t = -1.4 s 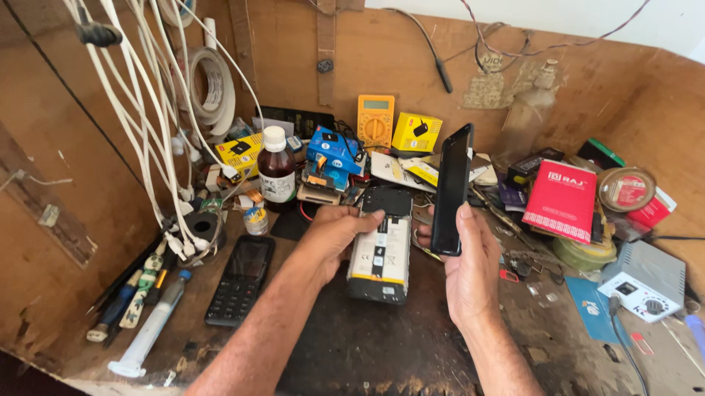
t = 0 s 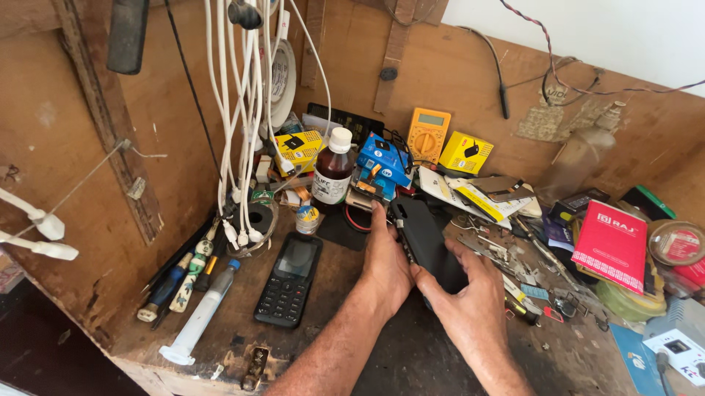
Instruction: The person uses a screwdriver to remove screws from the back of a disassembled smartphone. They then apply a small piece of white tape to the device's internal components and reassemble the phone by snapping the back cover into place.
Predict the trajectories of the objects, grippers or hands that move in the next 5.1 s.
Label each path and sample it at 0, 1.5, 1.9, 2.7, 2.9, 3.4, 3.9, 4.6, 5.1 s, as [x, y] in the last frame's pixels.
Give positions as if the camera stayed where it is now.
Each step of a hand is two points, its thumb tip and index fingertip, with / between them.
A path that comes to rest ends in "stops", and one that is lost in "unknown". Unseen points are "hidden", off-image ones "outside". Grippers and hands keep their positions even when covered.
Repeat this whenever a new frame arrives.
black smartphone: [408, 244] [422, 254] [421, 252] [457, 245] [455, 254] [443, 265] [438, 257] [452, 244] [451, 236]
left hand: [372, 206]/[419, 212] [403, 213]/[429, 223] [419, 237]/[420, 221] [413, 206]/[406, 189] [411, 204]/[416, 197] [423, 221]/[428, 218] [422, 220]/[430, 217] [416, 211]/[422, 199] [412, 205]/[415, 194]
right hand: [417, 272]/[451, 242] [417, 284]/[443, 249] [417, 303]/[436, 256] [487, 273]/[487, 254] [491, 277]/[487, 264] [456, 269]/[468, 251] [461, 264]/[469, 251] [473, 249]/[475, 232] [468, 241]/[483, 215]

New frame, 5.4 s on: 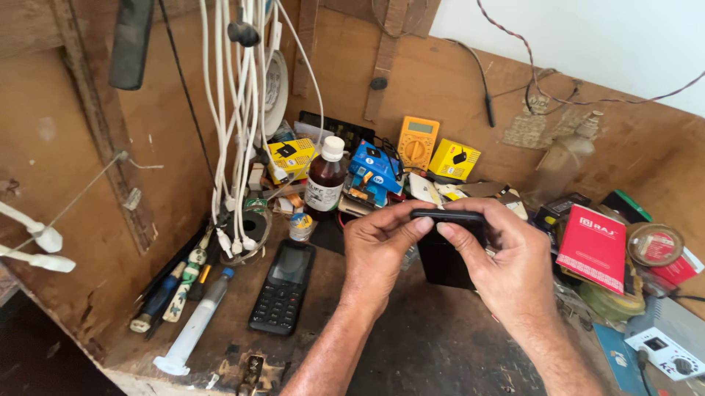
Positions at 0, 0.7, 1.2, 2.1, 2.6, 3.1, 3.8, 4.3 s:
black smartphone: [447, 249] [452, 245] [445, 254] [428, 255] [422, 258] [426, 256] [456, 248] [425, 227]
left hand: [426, 222]/[427, 204] [434, 208]/[434, 192] [420, 248]/[426, 232] [419, 245]/[417, 222] [399, 241]/[410, 232] [398, 238]/[405, 227] [437, 250]/[438, 235] [416, 232]/[422, 217]
right hand: [445, 228]/[451, 209] [446, 214]/[455, 196] [460, 260]/[470, 247] [452, 261]/[450, 246] [447, 262]/[449, 247] [452, 259]/[456, 241] [470, 210]/[480, 181] [443, 255]/[453, 230]

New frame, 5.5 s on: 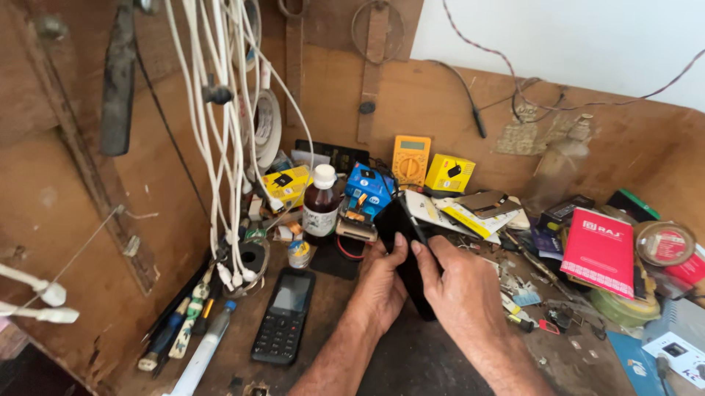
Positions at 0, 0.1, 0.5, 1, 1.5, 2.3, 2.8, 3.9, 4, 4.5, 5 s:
black smartphone: [405, 253] [405, 255] [410, 254] [409, 259] [411, 259] [422, 264] [422, 274] [424, 308] [426, 313] [417, 304] [433, 309]
left hand: [401, 233]/[409, 228] [400, 235]/[410, 231] [398, 236]/[408, 232] [398, 239]/[407, 235] [400, 239]/[410, 235] [404, 246]/[409, 231] [405, 246]/[397, 250] [401, 277]/[400, 266] [408, 293]/[407, 278] [431, 330]/[395, 286] [436, 298]/[415, 265]
right hand: [417, 246]/[434, 261] [416, 248]/[435, 265] [415, 269]/[429, 244] [423, 270]/[428, 246] [424, 271]/[429, 247] [434, 272]/[446, 254] [451, 272]/[446, 273] [438, 289]/[446, 293] [437, 292]/[446, 294] [462, 309]/[460, 304] [465, 302]/[463, 292]

